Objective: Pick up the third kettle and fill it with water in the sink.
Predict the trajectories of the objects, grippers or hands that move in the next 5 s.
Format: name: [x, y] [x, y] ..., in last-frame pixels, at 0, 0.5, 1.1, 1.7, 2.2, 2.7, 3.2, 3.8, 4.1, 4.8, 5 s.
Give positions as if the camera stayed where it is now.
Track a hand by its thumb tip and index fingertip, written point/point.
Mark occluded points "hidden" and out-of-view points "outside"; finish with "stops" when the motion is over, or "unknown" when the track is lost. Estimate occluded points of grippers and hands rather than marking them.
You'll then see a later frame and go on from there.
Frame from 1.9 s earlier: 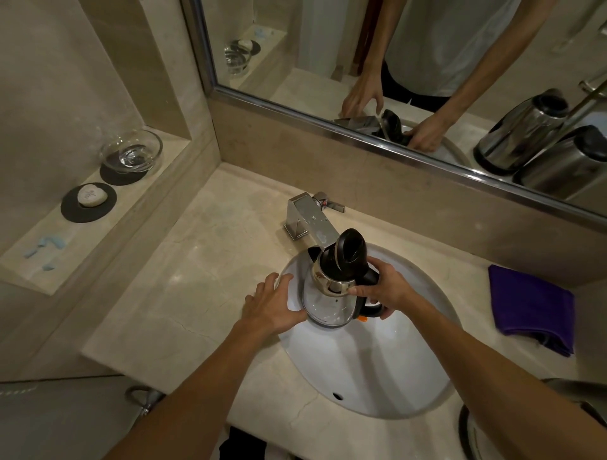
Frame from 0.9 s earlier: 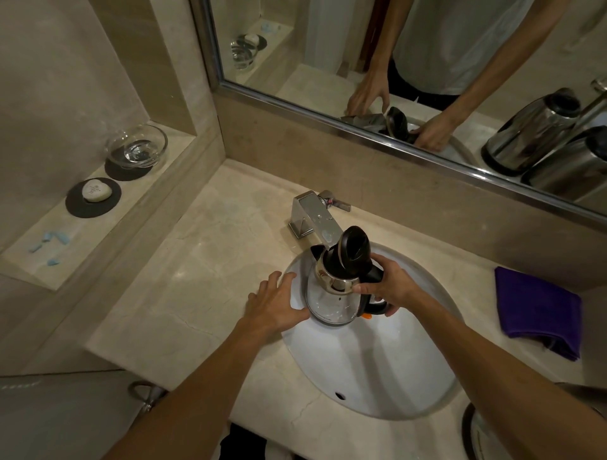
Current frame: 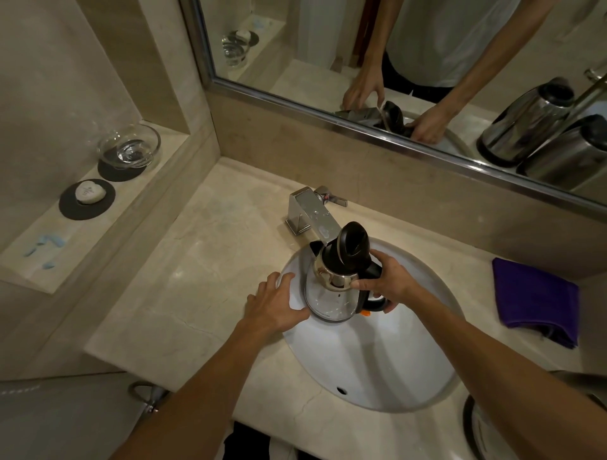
shiny steel kettle with black flip lid: [340, 282] [338, 281] [339, 282] [338, 282] [338, 282] [340, 286] [356, 295] [360, 299] [369, 300] [363, 298] [363, 296]
left hand: [307, 308]/[292, 272] [305, 309]/[290, 272] [302, 310]/[289, 273] [305, 309]/[291, 272] [303, 282]/[294, 251] [324, 202]/[332, 186] [356, 205]/[333, 213] [401, 258]/[398, 235] [386, 275]/[382, 245] [366, 261]/[345, 247] [363, 264]/[346, 251]
right hand: [353, 287]/[371, 251] [353, 284]/[372, 248] [353, 287]/[371, 250] [353, 286]/[370, 250] [353, 288]/[369, 250] [355, 296]/[372, 258] [366, 316]/[385, 281] [369, 316]/[397, 280] [368, 314]/[399, 284] stops

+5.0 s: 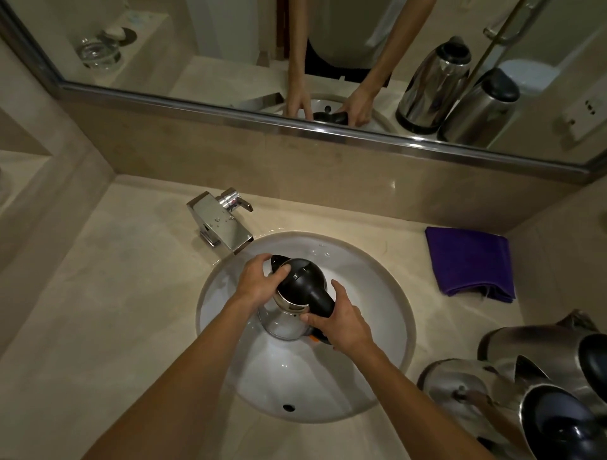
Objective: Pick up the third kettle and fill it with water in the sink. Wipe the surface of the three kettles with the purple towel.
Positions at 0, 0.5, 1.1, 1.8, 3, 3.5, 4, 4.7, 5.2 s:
shiny steel kettle with black flip lid: [295, 299] [295, 298] [311, 302] [447, 265] [440, 268] [453, 254] stops
purple towel: [470, 263] [470, 263] [470, 263] [470, 263] [470, 263] [470, 263] [470, 263] [478, 250] [469, 251]
left hand: [287, 264]/[270, 253] [289, 264]/[280, 252] [315, 267]/[310, 257] [489, 219]/[470, 215] [479, 226]/[472, 216] [490, 208]/[479, 197] [453, 222]/[433, 204] [405, 281]/[403, 264] [383, 296]/[388, 278]
right hand: [300, 314]/[333, 278] [299, 317]/[334, 275] [310, 321]/[368, 278] [455, 287]/[552, 260] [444, 279]/[542, 265] [468, 264]/[551, 250] [521, 237]/[539, 247] [471, 291]/[482, 245] [515, 247]/[518, 226]

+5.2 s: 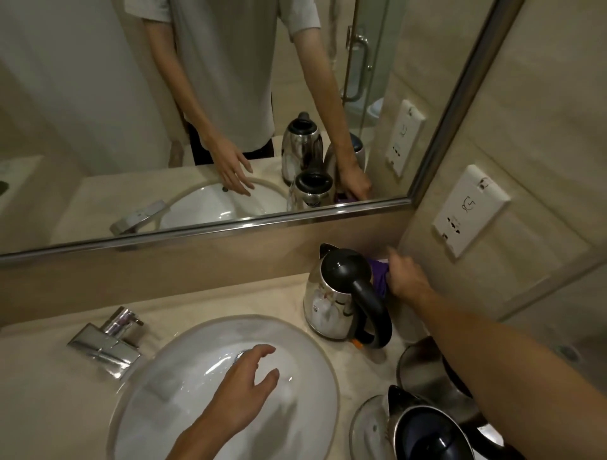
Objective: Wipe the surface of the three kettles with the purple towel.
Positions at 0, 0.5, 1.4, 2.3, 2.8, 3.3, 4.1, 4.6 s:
polished steel kettle with knobbed black lid: [413, 432] [413, 432] [413, 432] [413, 432] [413, 432] [402, 458] outside outside
purple towel: [379, 276] [428, 272] hidden hidden outside outside outside outside
left hand: [276, 368]/[277, 348] [281, 362]/[285, 332] outside outside outside/[487, 457] outside/[481, 446] outside outside
right hand: [392, 271]/[390, 251] [439, 229]/[450, 221] outside outside outside outside outside outside

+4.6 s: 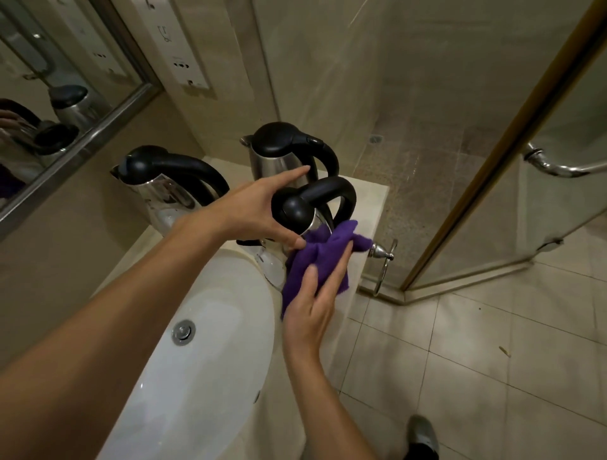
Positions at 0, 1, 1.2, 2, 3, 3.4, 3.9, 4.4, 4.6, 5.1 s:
polished steel kettle with knobbed black lid: [292, 234] [290, 245] [287, 247] [297, 263] [281, 280] [293, 264] [292, 260] [297, 255] [303, 253] [304, 245]
purple towel: [320, 264] [328, 246] [331, 248] [335, 254] [317, 260] [324, 248] [330, 258] [341, 260] [341, 252] [341, 274]
left hand: [305, 245]/[308, 163] [309, 231]/[293, 163] [311, 230]/[291, 161] [322, 224]/[265, 172] [305, 260]/[245, 195] [309, 239]/[256, 180] [315, 259]/[289, 183] [318, 241]/[271, 173] [326, 234]/[272, 174] [328, 227]/[269, 177]
right hand: [314, 263]/[350, 242] [333, 229]/[348, 200] [339, 225]/[348, 203] [341, 227]/[338, 202] [319, 245]/[315, 219] [326, 226]/[319, 204] [326, 243]/[328, 213] [334, 246]/[339, 217] [339, 231]/[337, 209] [330, 263]/[343, 236]

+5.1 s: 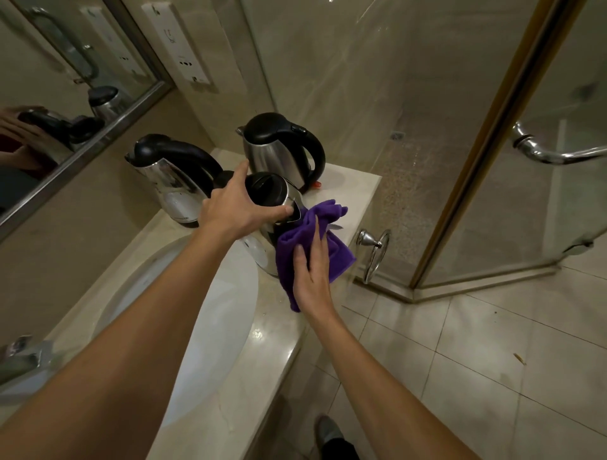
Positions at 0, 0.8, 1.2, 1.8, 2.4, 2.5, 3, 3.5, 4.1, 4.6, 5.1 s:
purple towel: [311, 251] [313, 241] [314, 241] [308, 235] [306, 236] [309, 235] [298, 244] [293, 239] [297, 232] [313, 228] [316, 229]
left hand: [293, 204]/[245, 159] [281, 214]/[264, 152] [276, 225]/[282, 162] [288, 214]/[264, 150] [297, 207]/[253, 160] [295, 205]/[250, 163] [275, 203]/[237, 162] [274, 201]/[226, 156] [283, 196]/[234, 172] [285, 196]/[244, 174] [286, 196]/[241, 167]
right hand: [298, 240]/[317, 217] [310, 227]/[317, 202] [310, 222]/[320, 202] [297, 220]/[315, 195] [295, 220]/[312, 196] [299, 213]/[311, 194] [289, 231]/[308, 206] [280, 229]/[301, 205] [282, 232]/[303, 202] [309, 201]/[306, 195] [314, 200]/[310, 194]

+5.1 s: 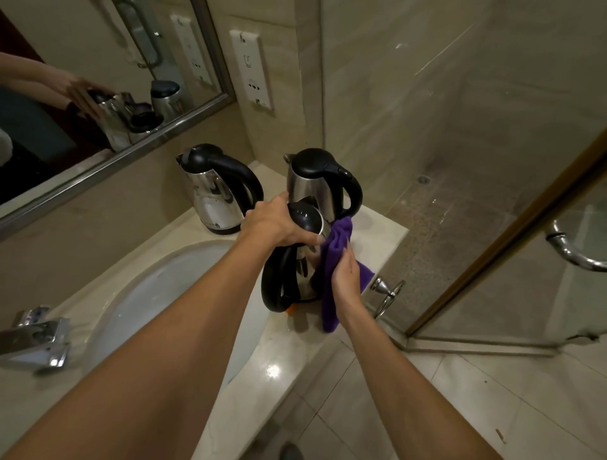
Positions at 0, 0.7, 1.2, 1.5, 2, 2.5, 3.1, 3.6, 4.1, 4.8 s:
brushed steel kettle with black lid: [318, 182] [318, 182] [320, 181] [322, 183] [327, 185] [345, 193] [343, 198] [341, 198] stops
purple towel: [340, 270] [339, 253] [374, 208] [396, 190] [395, 209] [399, 218] [376, 186] [377, 194] [365, 192] [365, 191]
left hand: [323, 238]/[285, 197] [326, 232]/[282, 191] [342, 167]/[292, 156] [358, 162]/[294, 145] [351, 183]/[300, 148] [347, 205]/[333, 146] [360, 196]/[327, 158] [355, 194]/[326, 151] [359, 188]/[320, 157] [340, 207]/[356, 149]
right hand: [346, 244]/[341, 235] [343, 224]/[329, 218] [390, 176]/[375, 171] [409, 157]/[396, 150] [402, 184]/[391, 177] [406, 191]/[396, 181] [374, 180]/[372, 164] [372, 188]/[374, 167] [365, 167]/[353, 167] [363, 178]/[358, 163]

